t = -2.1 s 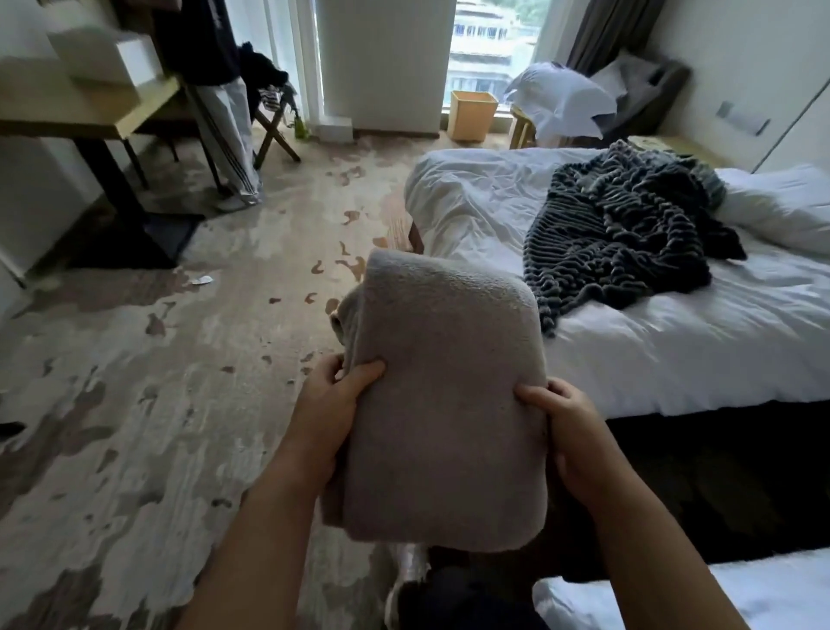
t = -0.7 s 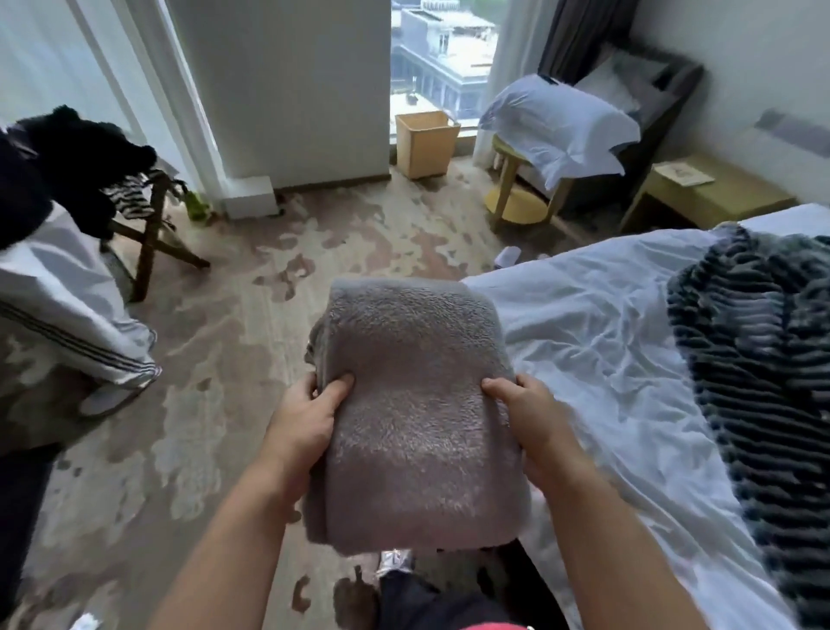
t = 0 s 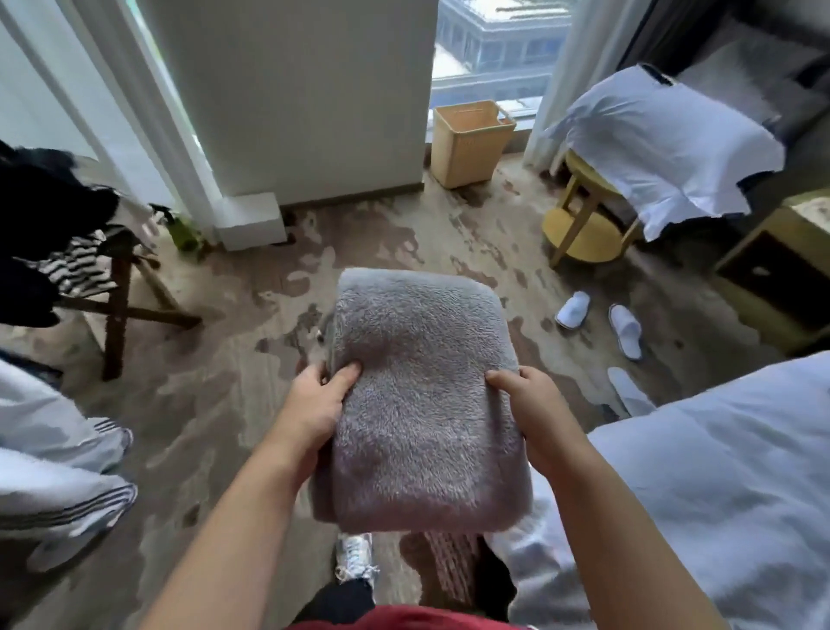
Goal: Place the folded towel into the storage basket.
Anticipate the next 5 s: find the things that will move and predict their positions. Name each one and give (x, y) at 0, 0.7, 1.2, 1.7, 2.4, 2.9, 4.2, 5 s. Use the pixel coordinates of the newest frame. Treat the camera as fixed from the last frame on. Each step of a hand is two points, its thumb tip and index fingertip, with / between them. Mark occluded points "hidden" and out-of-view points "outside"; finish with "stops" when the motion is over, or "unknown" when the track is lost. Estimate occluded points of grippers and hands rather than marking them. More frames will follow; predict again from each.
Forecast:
folded light gray towel: (423, 400) (469, 126) (465, 81) (539, 51) (519, 5) (502, 5) (462, 140) (464, 161)
left hand: (356, 361)/(358, 362) (435, 88)/(435, 97) (442, 53)/(441, 65) (528, 24)/(526, 30) outside outside/(482, 1) (468, 136)/(465, 141) (460, 165)/(453, 170)
right hand: (486, 374)/(482, 376) (506, 103)/(504, 109) (493, 64)/(491, 69) (565, 37)/(565, 42) outside outside (456, 131)/(448, 133) (457, 158)/(448, 155)

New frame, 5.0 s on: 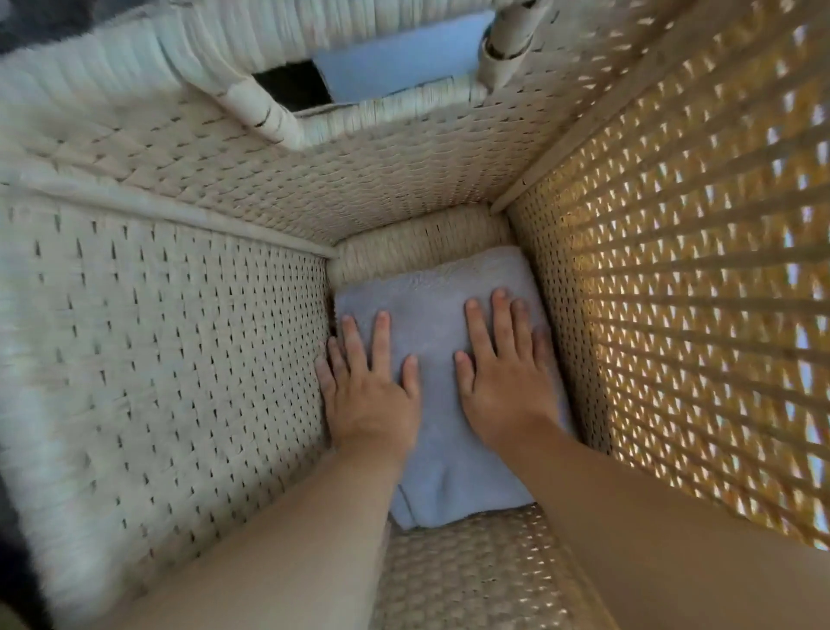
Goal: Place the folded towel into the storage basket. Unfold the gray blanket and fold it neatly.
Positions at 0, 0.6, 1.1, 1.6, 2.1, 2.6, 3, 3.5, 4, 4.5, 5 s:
folded light gray towel: (441, 383) (443, 378) (448, 407) (448, 407) hidden hidden hidden hidden hidden hidden hidden

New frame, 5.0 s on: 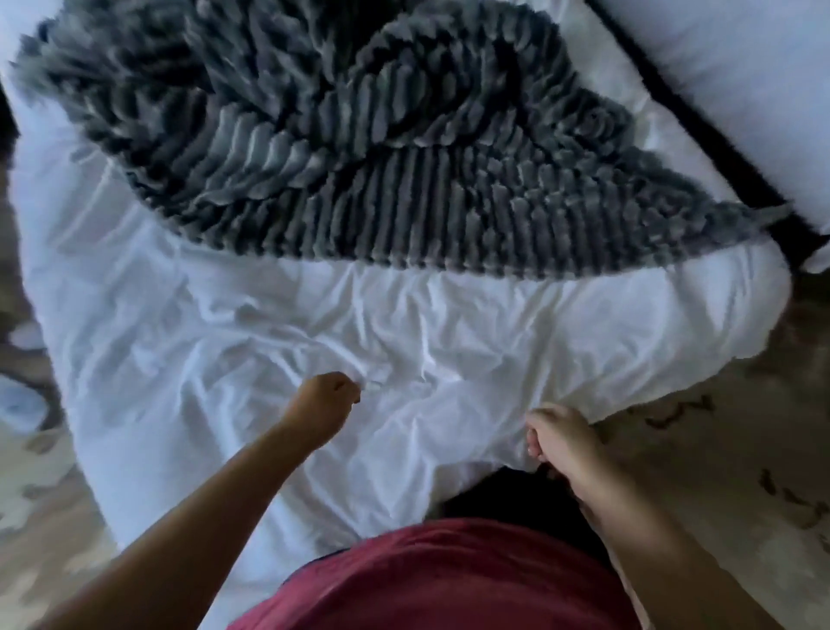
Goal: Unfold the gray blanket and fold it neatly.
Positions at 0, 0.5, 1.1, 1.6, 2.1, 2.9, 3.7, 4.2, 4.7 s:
dark gray ribbed blanket: (376, 136) (459, 149) (447, 108) (407, 6) (349, 15) (371, 92) (389, 94) (376, 51) (377, 79)
left hand: (355, 387)/(356, 406) (465, 329)/(468, 328) (437, 257)/(485, 251) outside outside (339, 230)/(357, 244) (396, 240)/(406, 238) (366, 105)/(366, 105) (474, 101)/(504, 107)
right hand: (529, 422)/(527, 438) (556, 278)/(563, 237) (473, 268)/(468, 279) (542, 158)/(504, 219) outside (591, 143)/(584, 146) (581, 243)/(579, 237) outside (559, 85)/(532, 117)

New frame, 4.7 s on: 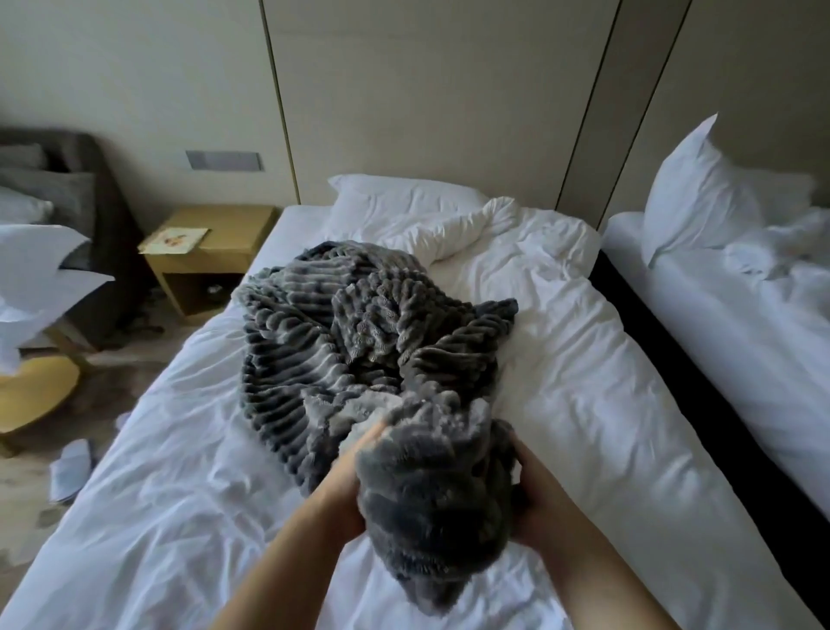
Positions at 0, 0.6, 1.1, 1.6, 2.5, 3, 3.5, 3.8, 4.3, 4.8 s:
dark gray ribbed blanket: (383, 377) (415, 393) (385, 385) (398, 398) (390, 397) (389, 417) (387, 433) (387, 455) (403, 563) outside
left hand: (398, 428)/(414, 441) (273, 387)/(291, 372) (436, 432)/(440, 423) (430, 397)/(429, 382) (487, 449)/(496, 425) (336, 528)/(355, 511) (371, 467)/(342, 431) (355, 463)/(348, 457) outside outside
right hand: (492, 433)/(470, 447) (682, 402)/(685, 386) (471, 448)/(457, 457) (575, 429)/(589, 426) (469, 471)/(449, 462) (540, 604)/(544, 603) (423, 447)/(437, 410) (433, 437)/(441, 432) outside outside

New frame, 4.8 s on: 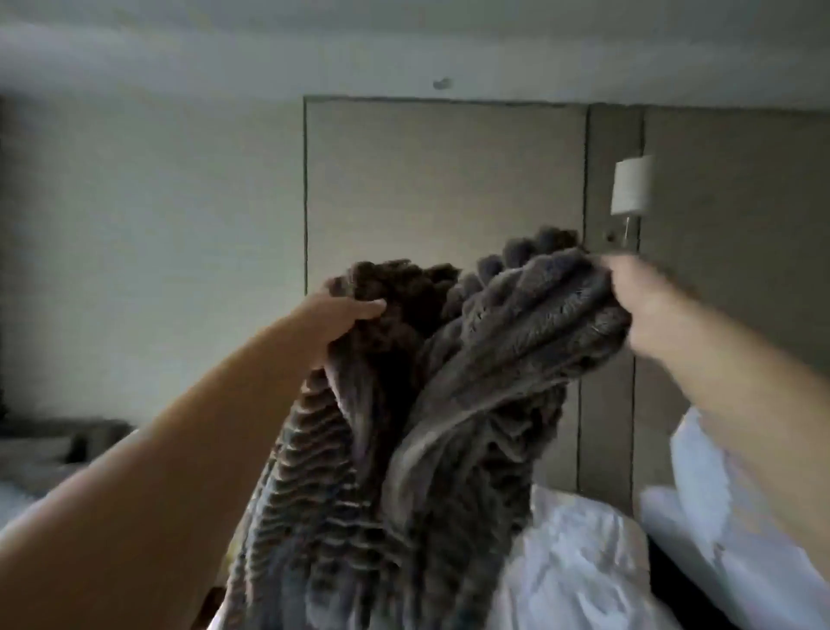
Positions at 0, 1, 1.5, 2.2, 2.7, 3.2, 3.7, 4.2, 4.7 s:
dark gray ribbed blanket: (415, 429) outside outside outside outside outside outside outside outside
left hand: (380, 316)/(364, 320) outside outside outside outside outside outside outside outside
right hand: (569, 252)/(564, 263) outside outside outside outside outside outside outside outside

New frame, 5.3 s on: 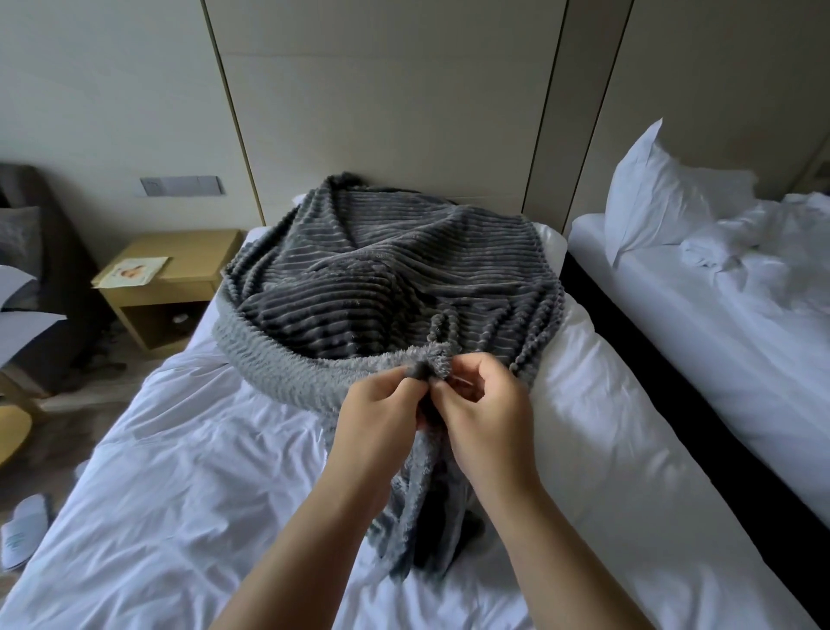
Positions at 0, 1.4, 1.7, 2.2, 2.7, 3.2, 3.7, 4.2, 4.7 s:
dark gray ribbed blanket: (396, 309) (370, 349) (355, 299) (340, 408) (342, 439) (380, 413) (424, 538) outside outside
left hand: (424, 383)/(455, 380) (224, 441)/(233, 424) (217, 447)/(224, 444) (149, 565)/(157, 544) outside outside outside outside outside
right hand: (432, 377)/(434, 365) (584, 319)/(579, 320) (600, 272)/(560, 265) (600, 408)/(600, 398) (569, 602)/(563, 580) (601, 502)/(578, 477) outside outside outside

